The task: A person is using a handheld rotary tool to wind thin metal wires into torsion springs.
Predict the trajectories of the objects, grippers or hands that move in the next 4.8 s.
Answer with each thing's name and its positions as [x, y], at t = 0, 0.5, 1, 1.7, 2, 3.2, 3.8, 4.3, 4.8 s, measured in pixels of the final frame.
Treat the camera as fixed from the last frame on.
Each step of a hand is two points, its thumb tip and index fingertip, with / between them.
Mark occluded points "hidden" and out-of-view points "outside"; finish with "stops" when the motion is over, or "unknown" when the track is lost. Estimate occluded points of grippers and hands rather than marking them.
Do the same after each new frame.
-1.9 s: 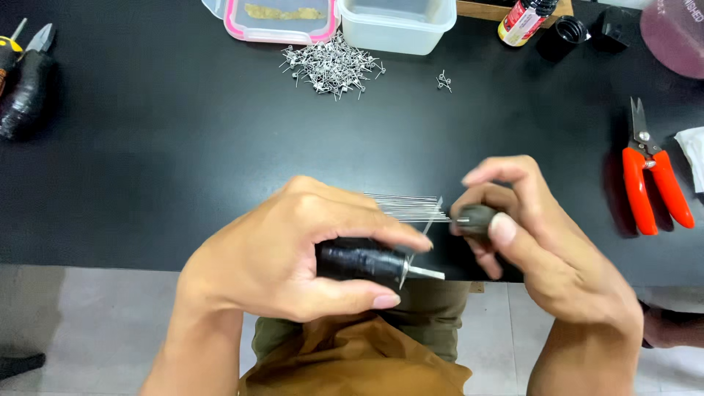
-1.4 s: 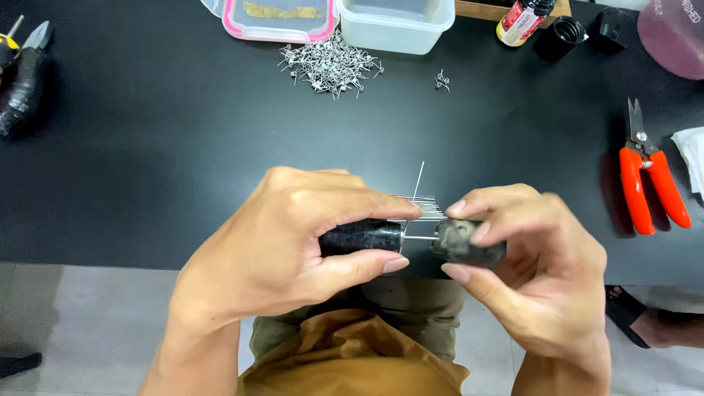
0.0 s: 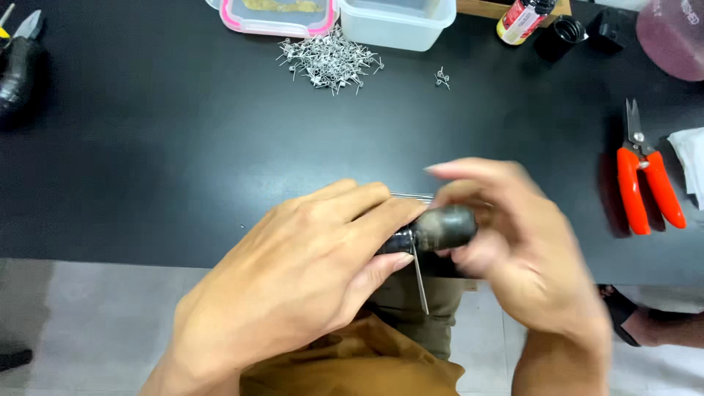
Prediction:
black taped winding tool with metal pin: [396, 241] [386, 234] [391, 230] [373, 239] [364, 234] [267, 146] [267, 176] [315, 253] [387, 272]
dark gray cylindrical winding knob: [444, 228] [438, 222] [439, 219] [470, 230] [513, 198] [499, 208] [465, 215] [524, 235] [455, 257]
thin metal wire: [419, 275] [422, 256] [406, 224] [409, 233] [402, 230] hidden hidden hidden hidden
left hand: [405, 261]/[417, 218] [391, 259]/[421, 151] [390, 250]/[412, 210] [398, 279]/[417, 165] [393, 255]/[408, 170] [288, 159]/[278, 63] [299, 179]/[301, 162] [350, 265]/[356, 253] [424, 290]/[416, 279]
right hand: [448, 240]/[437, 178] [438, 243]/[429, 208] [482, 173]/[450, 250] [454, 255]/[474, 207] [468, 184]/[485, 171] [456, 193]/[456, 192] [419, 204]/[420, 210] [491, 206]/[507, 158] [421, 244]/[473, 147]

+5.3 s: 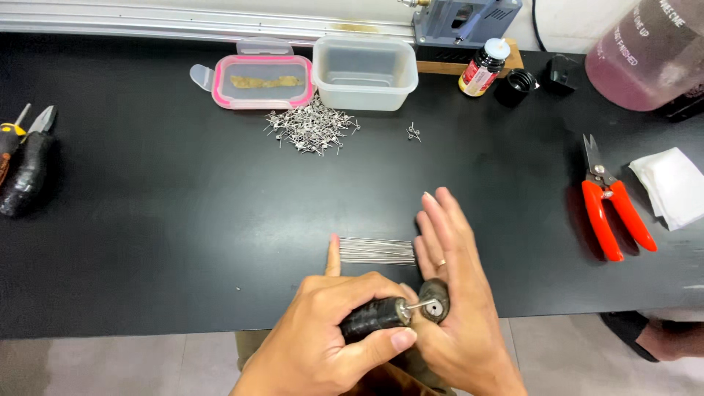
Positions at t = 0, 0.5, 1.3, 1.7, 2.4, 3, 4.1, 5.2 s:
black taped winding tool with metal pin: [374, 317] [287, 284] [285, 274] [286, 292] [335, 336] [339, 337] [346, 302] [384, 313]
dark gray cylindrical winding knob: [433, 300] [455, 261] [451, 263] [487, 258] [485, 284] [484, 282] [447, 295] [433, 297]
bundle of straight thin wires: [377, 251] [376, 251] [371, 257] [370, 268] stops
thin metal wire: hidden hidden hidden [384, 253] [393, 331] [393, 331] [390, 267] [423, 339]
left hand: [408, 333]/[410, 312] [321, 284]/[325, 272] [322, 285]/[320, 255] [322, 308]/[340, 272] [363, 376]/[401, 317] [366, 380]/[400, 333] [392, 330]/[395, 279] [394, 329]/[411, 289]
right hand: [402, 293]/[425, 205] [401, 280]/[411, 234] [402, 256]/[402, 261] [425, 253]/[429, 262] [415, 296]/[420, 297] [415, 293]/[421, 294] [432, 321]/[459, 276] [432, 352]/[446, 266]

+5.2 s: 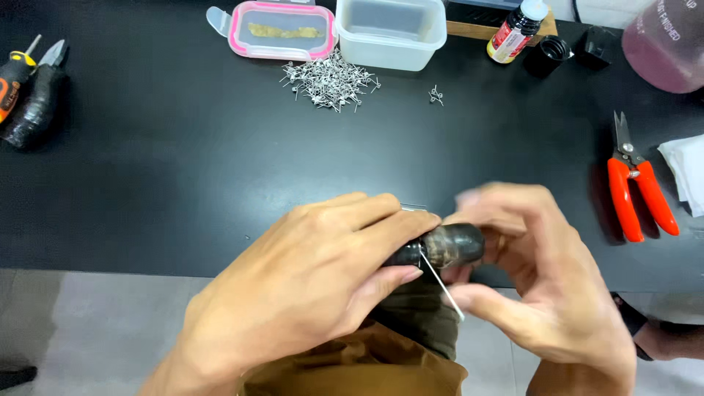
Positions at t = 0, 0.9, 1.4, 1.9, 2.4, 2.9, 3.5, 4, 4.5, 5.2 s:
black taped winding tool with metal pin: [403, 254] [405, 243] [396, 243] [384, 242] [371, 240] [344, 223] [300, 194] [306, 205] [349, 267] [360, 278]
dark gray cylindrical winding knob: [453, 244] [450, 233] [442, 227] [442, 232] [492, 210] [486, 214] [470, 224] [479, 218] [520, 230] [503, 230]
bundle of straight thin wires: [411, 207] [411, 207] [411, 207] [411, 207] [411, 207] [411, 207] [387, 209] [389, 214] [416, 214] [416, 214]
thin metal wire: [441, 284] [423, 259] [413, 246] [410, 235] [406, 236] [383, 222] hidden hidden hidden hidden
left hand: [412, 270]/[433, 231] [402, 263]/[429, 217] [401, 266]/[391, 243] [397, 268]/[415, 160] [402, 261]/[413, 199] [371, 242]/[379, 216] [324, 210]/[329, 110] [338, 229]/[355, 168] [373, 296]/[424, 244] [385, 317]/[420, 280]
right hand: [449, 299]/[470, 214] [487, 186]/[465, 263] [474, 219]/[421, 181] [441, 255]/[439, 227] [450, 199]/[461, 191] [446, 202]/[452, 201] [420, 218]/[422, 217] [430, 209]/[428, 218] [449, 245]/[453, 246] [442, 249]/[439, 231]

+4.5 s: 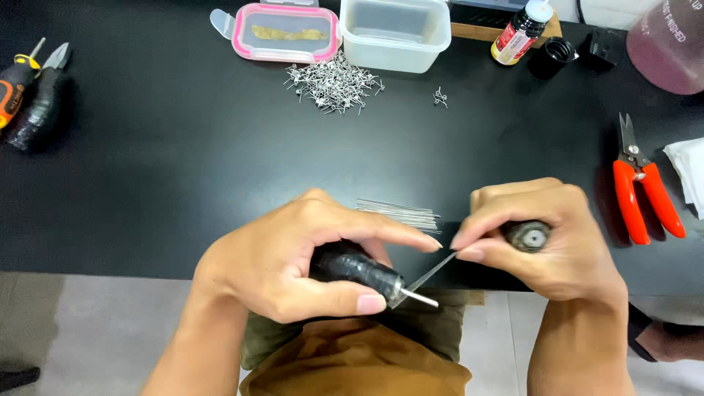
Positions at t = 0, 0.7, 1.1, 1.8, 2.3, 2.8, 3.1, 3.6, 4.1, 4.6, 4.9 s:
black taped winding tool with metal pin: [355, 271] [367, 283] [372, 241] [375, 243] [397, 253] [403, 246] [403, 242] [393, 235] [394, 237] [371, 245] [368, 239]
dark gray cylindrical winding knob: [528, 234] [511, 234] [471, 244] [452, 243] [458, 249] [449, 235] [445, 234] [440, 225] [440, 227] [482, 214] [489, 211]
thin metal wire: [426, 278] [424, 277] [419, 204] [412, 202] [433, 304] [419, 277] [417, 267] [414, 250] [410, 235] [404, 239] [402, 235]
left hand: [380, 301]/[431, 248] [392, 322]/[427, 285] [416, 274]/[421, 221] [410, 260]/[422, 220] [417, 279]/[433, 214] [406, 263]/[427, 220] [400, 262]/[427, 218] [403, 254]/[403, 229] [403, 258]/[416, 173] [400, 279]/[411, 173] [398, 258]/[407, 204]
right hand: [456, 249]/[460, 250] [448, 253]/[445, 234] [465, 268]/[488, 224] [448, 268]/[472, 234] [495, 214]/[467, 276] [487, 208]/[433, 193] [483, 194]/[467, 273] [439, 259]/[436, 207] [436, 245]/[423, 221] [469, 236]/[499, 195] [446, 201]/[458, 190]

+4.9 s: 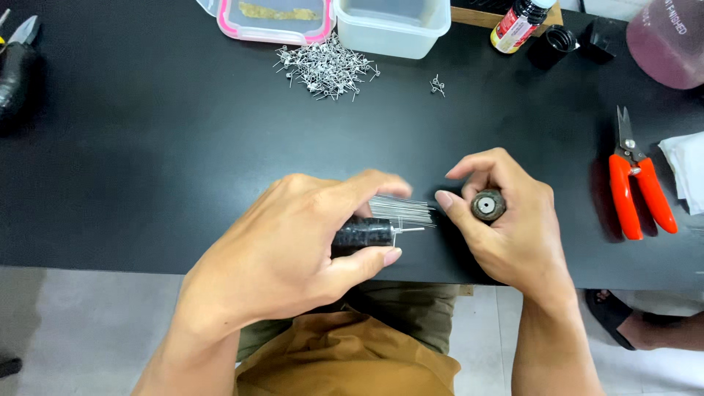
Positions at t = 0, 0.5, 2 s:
black taped winding tool with metal pin: [362, 233] [336, 208] [355, 274]
dark gray cylindrical winding knob: [487, 205] [481, 209] [517, 235]
left hand: [393, 254]/[403, 197] [362, 228]/[367, 203] [381, 310]/[432, 248]
right hand: [443, 194]/[455, 182] [440, 196]/[445, 197] [443, 241]/[445, 244]

